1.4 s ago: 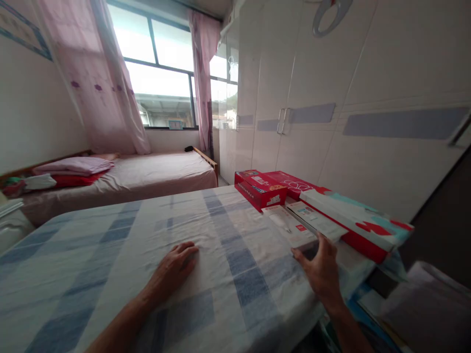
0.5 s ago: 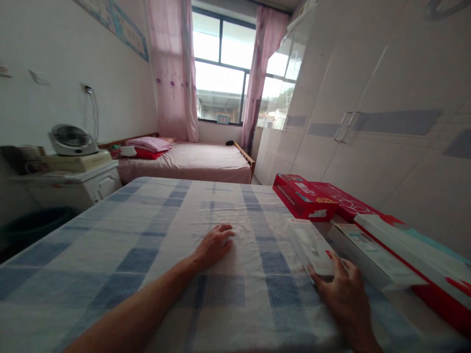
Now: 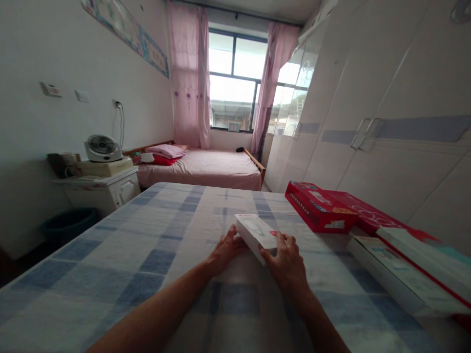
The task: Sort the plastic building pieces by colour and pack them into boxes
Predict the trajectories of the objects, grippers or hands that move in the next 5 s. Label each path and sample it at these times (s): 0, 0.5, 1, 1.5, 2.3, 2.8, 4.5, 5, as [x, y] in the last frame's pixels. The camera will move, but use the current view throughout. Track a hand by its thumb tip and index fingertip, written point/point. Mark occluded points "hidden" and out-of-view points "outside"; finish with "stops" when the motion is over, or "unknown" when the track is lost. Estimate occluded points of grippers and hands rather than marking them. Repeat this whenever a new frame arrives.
small white box base: [255, 243] [226, 226] [130, 229] [120, 244] [127, 209] [219, 241] hidden [183, 193]
white lid with red mark: [260, 231] [244, 205] [262, 215] [260, 220] [255, 221] [229, 228] hidden [181, 187]
bunch of purple building pieces: hidden [230, 222] [142, 226] [149, 240] [142, 247] stops
left hand: [236, 226]/[249, 229] [211, 216]/[229, 215] [129, 214]/[142, 219] [139, 220]/[136, 220] [120, 198]/[137, 202] [216, 220]/[226, 221] [221, 233]/[221, 231] [222, 237]/[223, 233]
right hand: [264, 244]/[276, 232] [254, 225]/[249, 227] [265, 230]/[262, 238] [264, 232]/[261, 243] [260, 233]/[255, 241] [249, 252]/[239, 230] unknown

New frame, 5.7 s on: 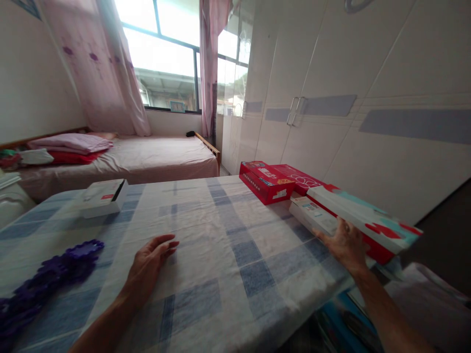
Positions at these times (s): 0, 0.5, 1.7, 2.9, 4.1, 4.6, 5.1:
long white box base: [315, 225] [313, 225] [84, 258] [33, 265] [145, 257] [175, 216] [146, 193]
white lid with phone picture: [319, 215] [317, 215] [150, 208] [169, 218] [144, 240] [172, 204] [139, 180]
bunch of lime green building pieces: hidden hidden [124, 242] [87, 284] stops
left hand: [173, 244]/[174, 238] [173, 243]/[174, 239] [76, 242]/[117, 230] [52, 252]/[35, 236] [147, 235]/[163, 225] [151, 234]/[173, 231] [193, 254]/[200, 249]
right hand: [316, 228]/[338, 218] [317, 229]/[333, 221] [172, 234]/[180, 217] [187, 240]/[195, 226] [175, 245]/[187, 227] [197, 211]/[194, 212] [150, 188]/[149, 190]

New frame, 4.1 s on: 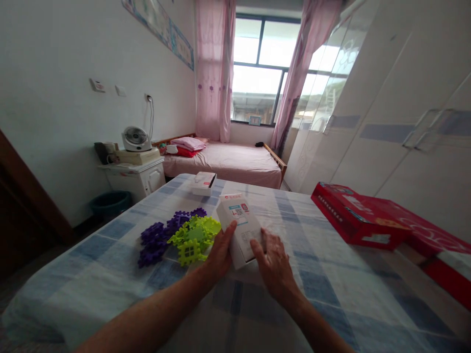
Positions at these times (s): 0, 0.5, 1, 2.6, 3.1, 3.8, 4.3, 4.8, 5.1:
long white box base: [236, 238] [258, 215] [229, 188] [225, 191] stops
white lid with phone picture: [241, 225] [261, 205] [230, 178] [226, 182] stops
red box base with white interior: hidden hidden hidden outside [416, 341] [276, 270] [270, 282] [272, 284] [274, 285]
white lid with red and teal pattern: hidden hidden hidden outside [442, 308] [293, 245] [296, 258] [309, 262] [318, 263]
left hand: [236, 222]/[243, 218] [237, 222]/[249, 226] [260, 255]/[266, 255] [265, 255]/[262, 253] [265, 252]/[268, 249] [233, 224]/[236, 216] [231, 223]/[231, 207] [240, 231]/[235, 208] [242, 234]/[241, 214]
right hand: [254, 240]/[261, 228] [272, 217]/[267, 217] [232, 185]/[230, 186] outside outside [363, 262]/[353, 257] [351, 275]/[345, 262] [376, 274]/[361, 255] [395, 279]/[377, 257]

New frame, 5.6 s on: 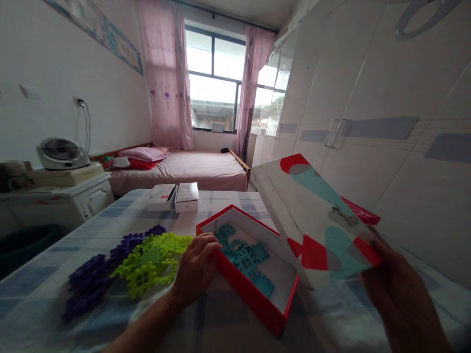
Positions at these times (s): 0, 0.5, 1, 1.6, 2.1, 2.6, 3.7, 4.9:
red box base with white interior: [249, 267] [244, 280] [244, 275] [237, 269] [239, 280] [229, 266] [174, 230] hidden
white lid with red and teal pattern: [315, 217] [298, 180] [224, 192] [214, 200] [201, 206] stops
bunch of teal building pieces: [244, 258] [230, 276] [230, 276] [232, 278] [238, 280] [233, 259] [158, 230] [150, 242]
left hand: [214, 256]/[222, 249] [198, 249]/[203, 258] [196, 250]/[201, 258] [197, 255]/[202, 263] [200, 251]/[206, 257] [180, 235]/[191, 229] [116, 229]/[130, 218] [178, 235]/[185, 220]
right hand: [369, 238]/[363, 222] [322, 206]/[328, 188] [230, 205]/[230, 192] [229, 203]/[227, 210] unknown

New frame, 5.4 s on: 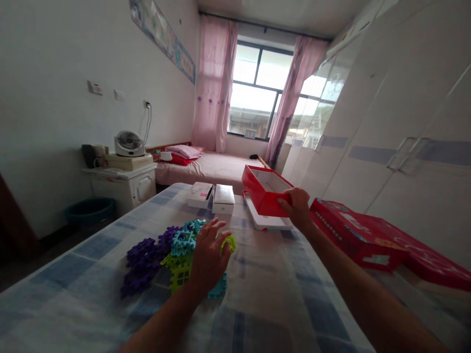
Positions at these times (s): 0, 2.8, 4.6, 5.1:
red box base with white interior: [269, 191] [256, 202] [265, 203] [265, 203]
red printed box with hinged lid: [355, 234] [355, 234] [366, 276] [382, 299]
left hand: [225, 244]/[233, 235] [242, 265]/[252, 265] unknown
right hand: [281, 199]/[284, 198] [274, 203]/[271, 207] [345, 292]/[340, 294] [355, 310]/[336, 295]

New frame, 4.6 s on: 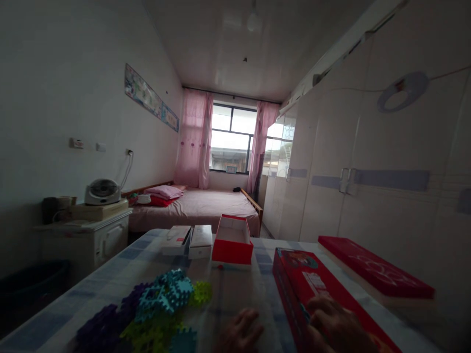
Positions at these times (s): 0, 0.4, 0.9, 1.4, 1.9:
red printed box with hinged lid: [320, 299] [326, 318] [324, 317] [329, 325] [343, 332]
right hand: [312, 323]/[309, 326] [317, 340]/[299, 326] [307, 322]/[291, 316] [323, 326]/[314, 330] [331, 311]/[317, 310]

